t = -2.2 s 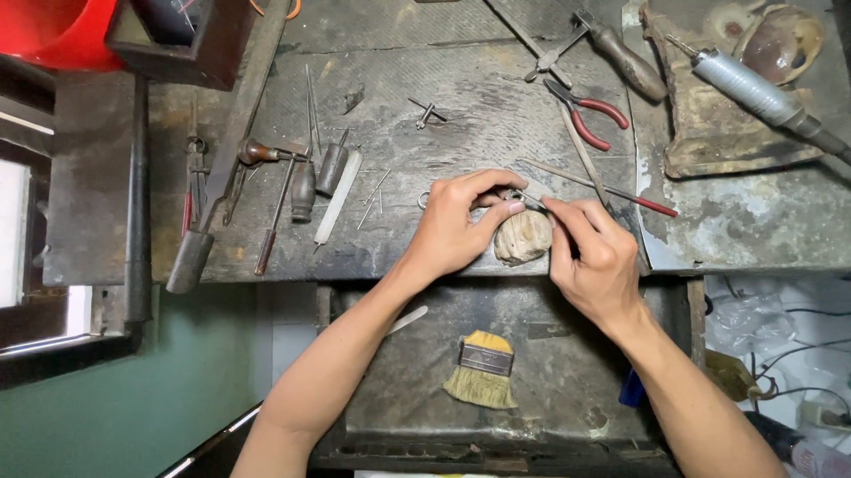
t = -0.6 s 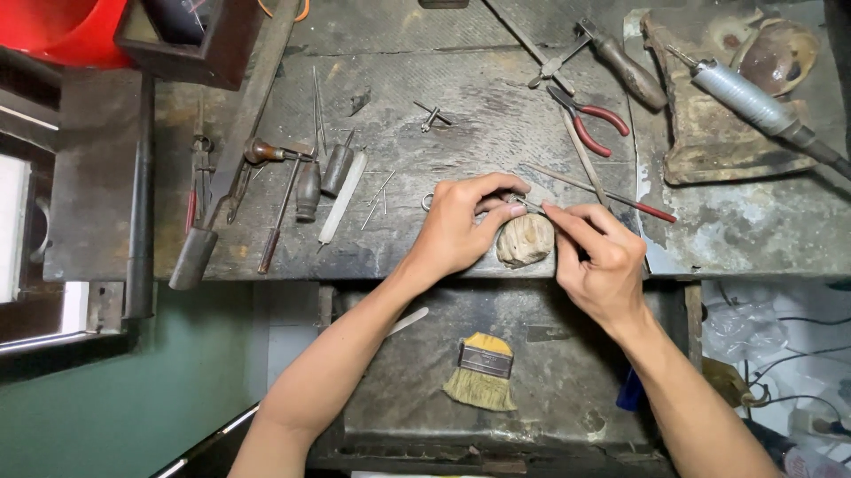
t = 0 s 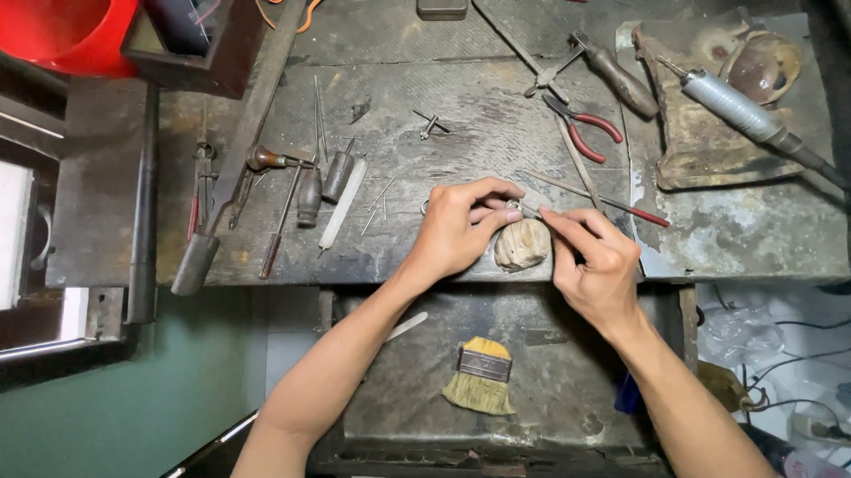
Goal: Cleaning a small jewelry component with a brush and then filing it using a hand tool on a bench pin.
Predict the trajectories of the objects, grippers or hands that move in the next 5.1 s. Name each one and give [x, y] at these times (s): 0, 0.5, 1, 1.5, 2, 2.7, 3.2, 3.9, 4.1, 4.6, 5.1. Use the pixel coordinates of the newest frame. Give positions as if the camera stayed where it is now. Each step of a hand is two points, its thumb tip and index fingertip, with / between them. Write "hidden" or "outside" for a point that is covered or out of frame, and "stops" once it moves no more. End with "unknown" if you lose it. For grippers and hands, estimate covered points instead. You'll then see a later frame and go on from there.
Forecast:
right hand: [560, 222]/[541, 219] [559, 223]/[541, 223] [557, 222]/[540, 224] [558, 220]/[542, 221] [559, 224]/[541, 223] [558, 224]/[543, 219] [571, 226]/[548, 209] [560, 219]/[541, 218] [562, 215]/[543, 217] [560, 215]/[544, 218] [570, 214]/[553, 203]

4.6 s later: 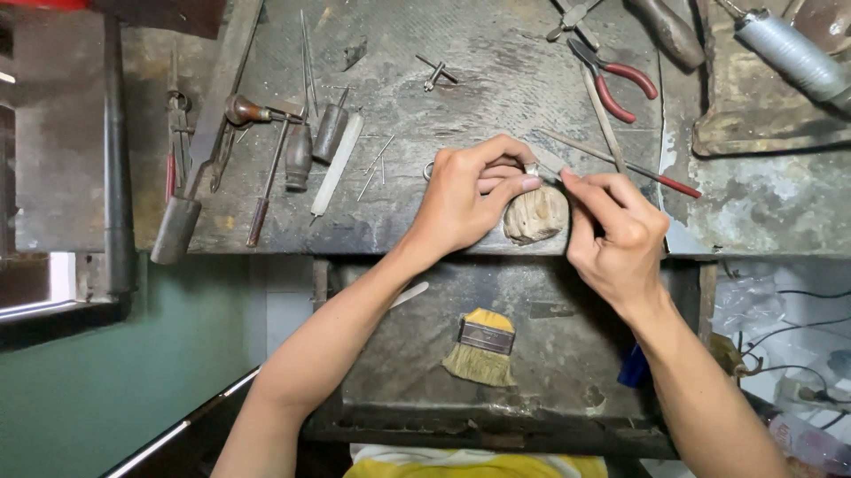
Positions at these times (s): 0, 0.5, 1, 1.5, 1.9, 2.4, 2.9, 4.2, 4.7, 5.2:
left hand: [533, 179]/[535, 159] [535, 181]/[537, 155] [535, 177]/[540, 149] [536, 174]/[544, 150] [536, 173]/[547, 153] [539, 172]/[551, 156] stops
right hand: [582, 184]/[563, 188] [596, 185]/[577, 173] [585, 201]/[566, 187] [576, 198]/[556, 186] stops

